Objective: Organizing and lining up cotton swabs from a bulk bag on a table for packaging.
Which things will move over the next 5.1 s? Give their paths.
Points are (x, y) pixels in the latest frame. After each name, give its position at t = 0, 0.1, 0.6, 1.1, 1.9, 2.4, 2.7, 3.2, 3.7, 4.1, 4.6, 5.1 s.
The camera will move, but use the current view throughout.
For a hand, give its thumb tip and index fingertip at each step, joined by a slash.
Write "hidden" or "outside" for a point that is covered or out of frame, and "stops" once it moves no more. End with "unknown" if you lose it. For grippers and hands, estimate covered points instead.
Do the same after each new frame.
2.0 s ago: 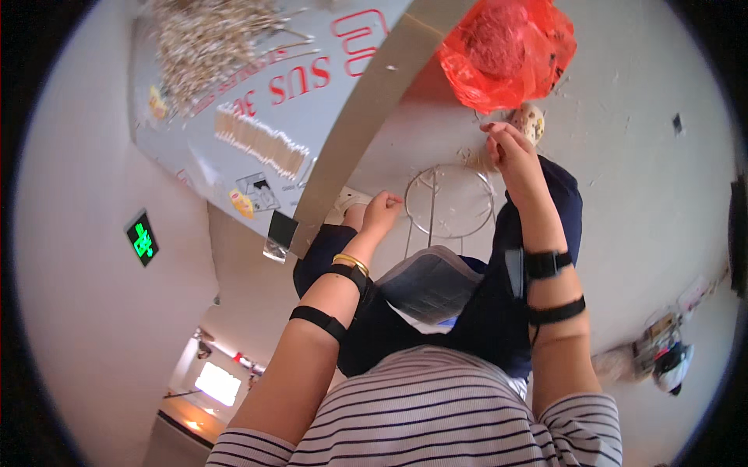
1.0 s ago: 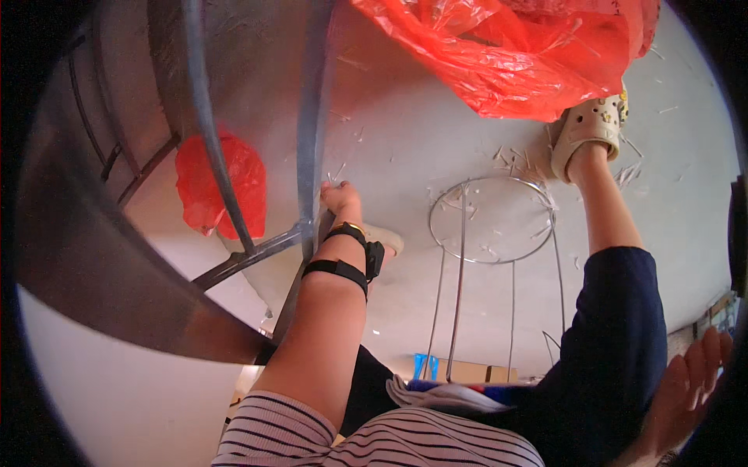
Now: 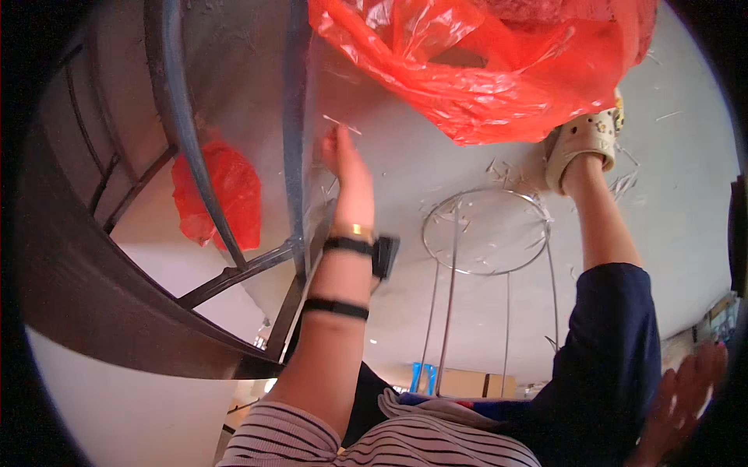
wooden cotton swab: (341, 124) (381, 143) (478, 414) outside outside outside (224, 403) (202, 321) hidden hidden hidden hidden
left hand: (341, 122)/(344, 124) (369, 144)/(369, 144) (468, 427)/(483, 398) outside outside outside (239, 411)/(233, 403) (208, 322)/(199, 329) (382, 323)/(375, 319) (343, 190)/(329, 195) (313, 170)/(301, 173) (303, 177)/(283, 169)

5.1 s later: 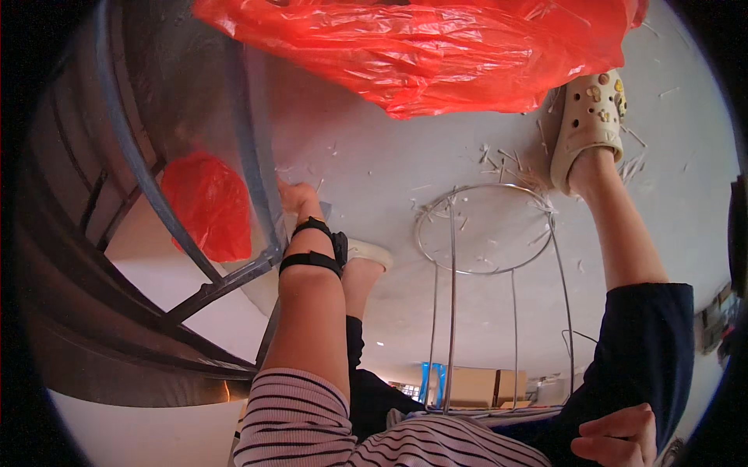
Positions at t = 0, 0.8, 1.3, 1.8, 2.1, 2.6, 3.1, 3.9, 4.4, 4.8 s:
wooden cotton swab: hidden hidden hidden hidden (302, 193) (304, 197) (330, 183) hidden hidden hidden
left hand: (294, 182)/(274, 175) (289, 194)/(277, 188) (287, 194)/(276, 192) (296, 197)/(291, 193) (302, 196)/(296, 191) (315, 200)/(306, 197) (337, 179)/(331, 177) (439, 385)/(405, 387) outside outside
right hand: outside/(581, 432) outside/(538, 462) outside/(544, 463) outside/(527, 460) outside outside outside (464, 464)/(490, 444) (557, 278)/(550, 283) unknown

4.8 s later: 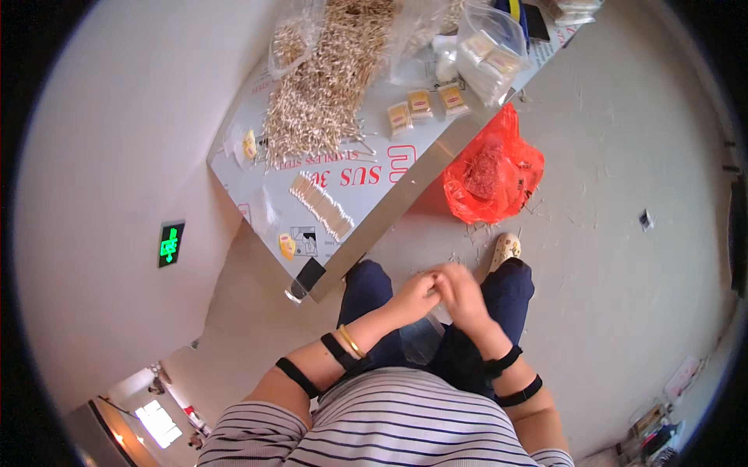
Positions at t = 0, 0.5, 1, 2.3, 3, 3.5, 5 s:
left hand: (441, 301)/(446, 282) (388, 278)/(394, 267) (362, 297)/(372, 285) (362, 297)/(371, 288) (391, 314)/(402, 304) (353, 309)/(362, 300) (374, 242)/(386, 229)
right hand: (441, 276)/(439, 275) (574, 301)/(558, 294) (581, 341)/(565, 328) (598, 344)/(582, 332) (583, 362)/(574, 351) (587, 347)/(575, 338) (558, 347)/(549, 339)

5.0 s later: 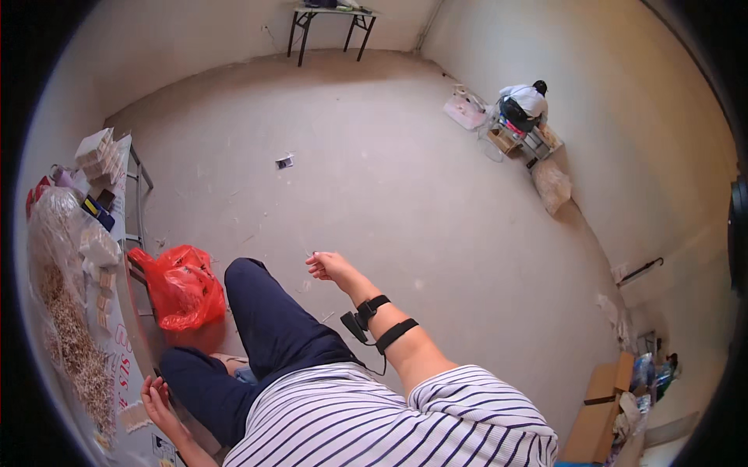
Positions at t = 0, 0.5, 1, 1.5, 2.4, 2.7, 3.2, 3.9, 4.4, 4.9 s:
left hand: (149, 387)/(148, 375) (144, 397)/(143, 387) (124, 399)/(119, 391) (157, 419)/(151, 410) (178, 439)/(172, 434) (186, 445)/(181, 443) (154, 412)/(140, 423) (138, 418)/(130, 433) (167, 447)/(160, 454) (207, 450)/(189, 444)
right hand: (313, 252)/(306, 263) (293, 246)/(289, 253) (259, 248)/(253, 239) (218, 239)/(212, 244) (186, 278)/(183, 280) (178, 302)/(179, 311) (170, 322)/(171, 331) (162, 324)/(165, 335) stops

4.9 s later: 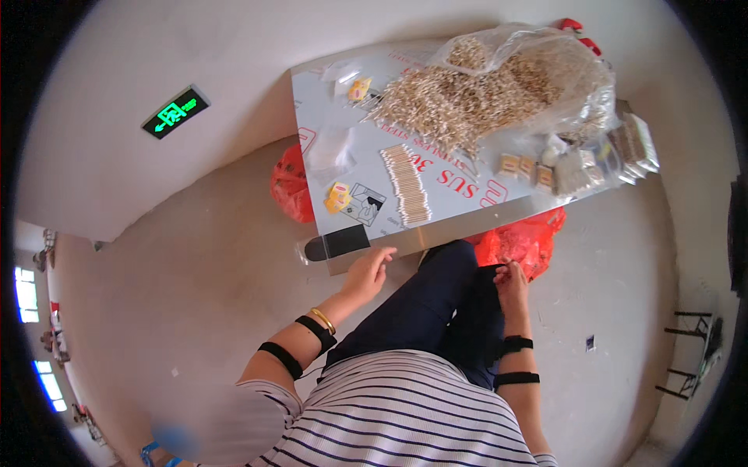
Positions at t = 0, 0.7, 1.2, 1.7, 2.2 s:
left hand: (383, 268)/(393, 251) (345, 252)/(336, 227) (438, 79)/(422, 32) (423, 86)/(415, 70) (415, 144)/(411, 132)
right hand: (517, 260)/(506, 257) (543, 259)/(530, 258) (523, 229)/(513, 226) (481, 200)/(483, 197) (458, 179)/(457, 179)

